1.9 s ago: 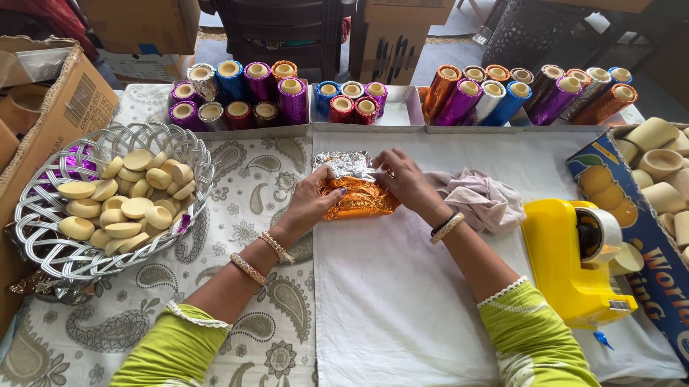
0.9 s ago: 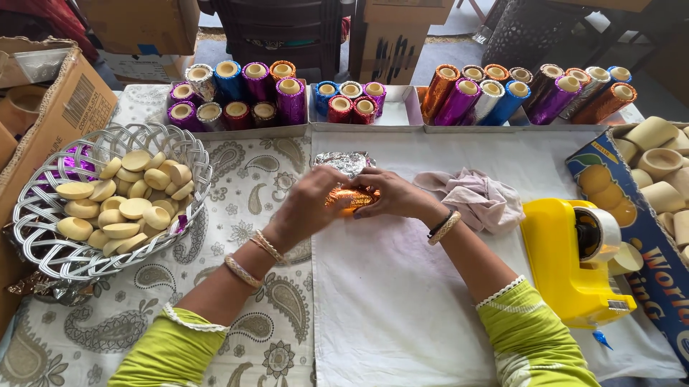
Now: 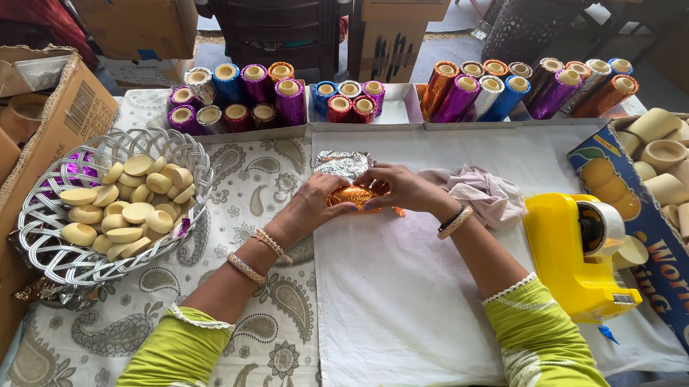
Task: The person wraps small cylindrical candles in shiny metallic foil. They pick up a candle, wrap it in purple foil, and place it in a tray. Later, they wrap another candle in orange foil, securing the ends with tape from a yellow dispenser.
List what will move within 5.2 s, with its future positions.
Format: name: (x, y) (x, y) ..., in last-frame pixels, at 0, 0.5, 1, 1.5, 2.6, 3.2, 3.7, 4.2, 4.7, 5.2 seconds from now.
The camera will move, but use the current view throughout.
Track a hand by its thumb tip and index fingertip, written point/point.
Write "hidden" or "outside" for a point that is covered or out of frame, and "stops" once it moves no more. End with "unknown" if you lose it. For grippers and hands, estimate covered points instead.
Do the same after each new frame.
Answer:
left hand: (356, 211)/(349, 187) (355, 207)/(347, 188) (356, 209)/(346, 187) (356, 210)/(347, 187) (336, 185)/(340, 178) (341, 158)/(333, 156) (348, 172)/(342, 173) (348, 195)/(347, 186) (343, 194)/(349, 180) (345, 195)/(351, 191)
right hand: (366, 203)/(356, 183) (370, 191)/(363, 175) (371, 204)/(368, 186) (380, 194)/(375, 177) (363, 207)/(354, 186) (361, 203)/(352, 183) (360, 202)/(358, 180) (360, 203)/(359, 152) (368, 197)/(383, 183) (382, 204)/(387, 198)

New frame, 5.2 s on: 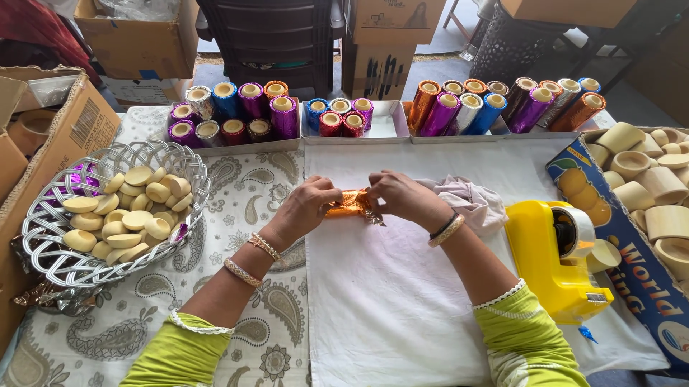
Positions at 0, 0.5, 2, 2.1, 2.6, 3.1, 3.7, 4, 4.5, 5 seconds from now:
orange foil-wrapped candle: (349, 203) (349, 204) (332, 204) (332, 203) (332, 203) (331, 203) (338, 204) (336, 201) (342, 191) (349, 184)
left hand: (334, 203)/(340, 199) (334, 201)/(342, 199) (314, 193)/(321, 188) (312, 194)/(320, 188) (323, 202)/(323, 189) (318, 194)/(318, 189) (335, 197)/(338, 185) (333, 198)/(336, 183) (341, 215)/(333, 195) (341, 202)/(332, 197)
right hand: (370, 212)/(375, 206) (371, 193)/(365, 185) (347, 207)/(336, 200) (347, 208)/(335, 200) (346, 208)/(335, 202) (346, 208)/(337, 201) (347, 208)/(336, 197) (348, 213)/(341, 194) (349, 204)/(345, 195) (354, 225)/(347, 210)

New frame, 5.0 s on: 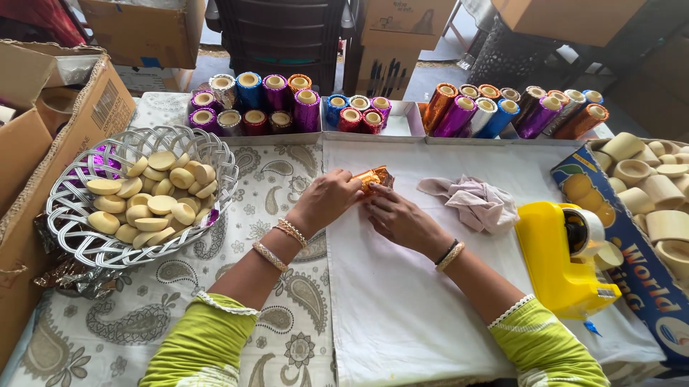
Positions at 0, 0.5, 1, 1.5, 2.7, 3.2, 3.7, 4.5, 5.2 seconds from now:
strip of clear tape: hidden hidden (578, 261) (586, 257) (596, 293) (512, 293) (367, 185) hidden hidden
right hand: (373, 219)/(366, 204) (505, 234)/(508, 224) (585, 263)/(594, 265) (596, 264)/(596, 266) (598, 299)/(615, 302) (518, 288)/(538, 286) (367, 188)/(376, 181) (366, 194)/(377, 183) (404, 177)/(409, 167)

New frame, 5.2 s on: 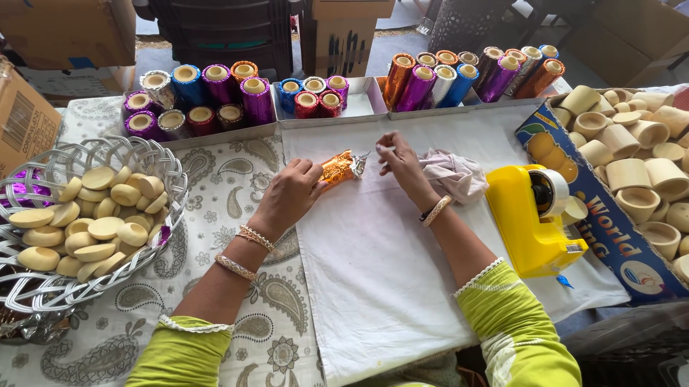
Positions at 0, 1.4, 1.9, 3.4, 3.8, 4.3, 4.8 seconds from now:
orange foil-wrapped candle: (338, 169) (343, 177) (327, 177) (330, 182) stops
left hand: (326, 186)/(319, 175) (336, 194)/(335, 162) (333, 185)/(333, 162) (327, 170)/(321, 159) (322, 172)/(322, 163) (324, 173)/(327, 165) (336, 184)/(336, 162)
right hand: (374, 155)/(377, 143) (345, 173)/(344, 148) (344, 178)/(341, 162) (335, 181)/(338, 154) (338, 177)/(339, 164) stops

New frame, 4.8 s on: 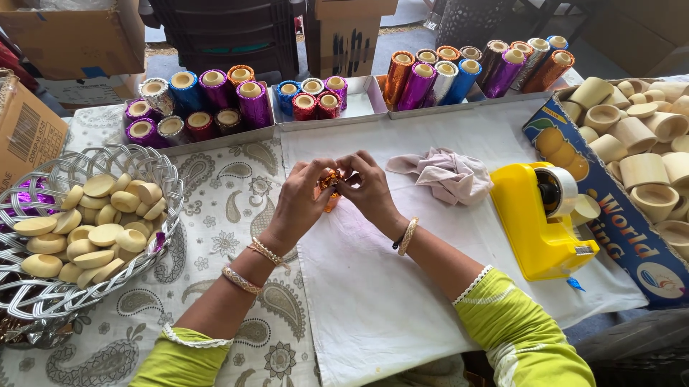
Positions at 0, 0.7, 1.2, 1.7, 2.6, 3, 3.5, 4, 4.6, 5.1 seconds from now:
left hand: (335, 188)/(334, 166) (328, 176)/(325, 168) (326, 176)/(326, 172) (336, 185)/(330, 163) (324, 177)/(327, 161) (325, 174)/(325, 164) (338, 189)/(332, 167) (337, 189)/(331, 167) stops
right hand: (334, 180)/(336, 169) (338, 170)/(338, 163) (336, 176)/(336, 170) (336, 175)/(338, 166) (340, 172)/(338, 161) (335, 176)/(329, 161) (338, 175)/(337, 168) (345, 182)/(338, 177) (344, 190)/(335, 183) (343, 185)/(342, 178)

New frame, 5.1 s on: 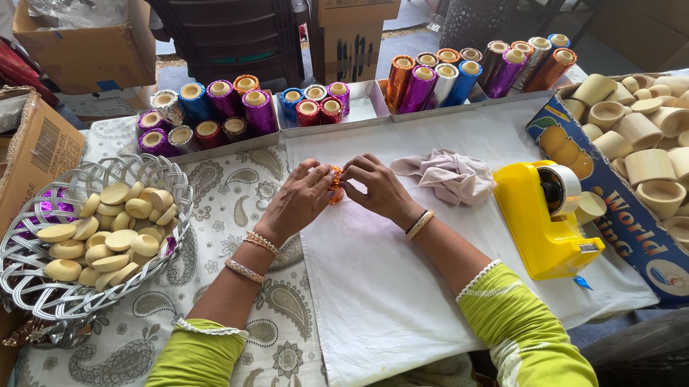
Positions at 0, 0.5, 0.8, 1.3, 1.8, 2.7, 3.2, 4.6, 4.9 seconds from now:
strip of clear tape: hidden hidden hidden hidden (589, 223) (590, 214) (590, 224) (593, 252) (582, 267)
left hand: (335, 193)/(335, 173) (329, 195)/(332, 165) (328, 202)/(339, 171) stops
right hand: (345, 187)/(344, 180) (343, 190)/(339, 182) (344, 188)/(341, 180) (527, 195)/(527, 186) (604, 226)/(598, 226) (612, 226)/(603, 227) (605, 238)/(607, 233) (597, 258)/(600, 261) (581, 263)/(588, 268)

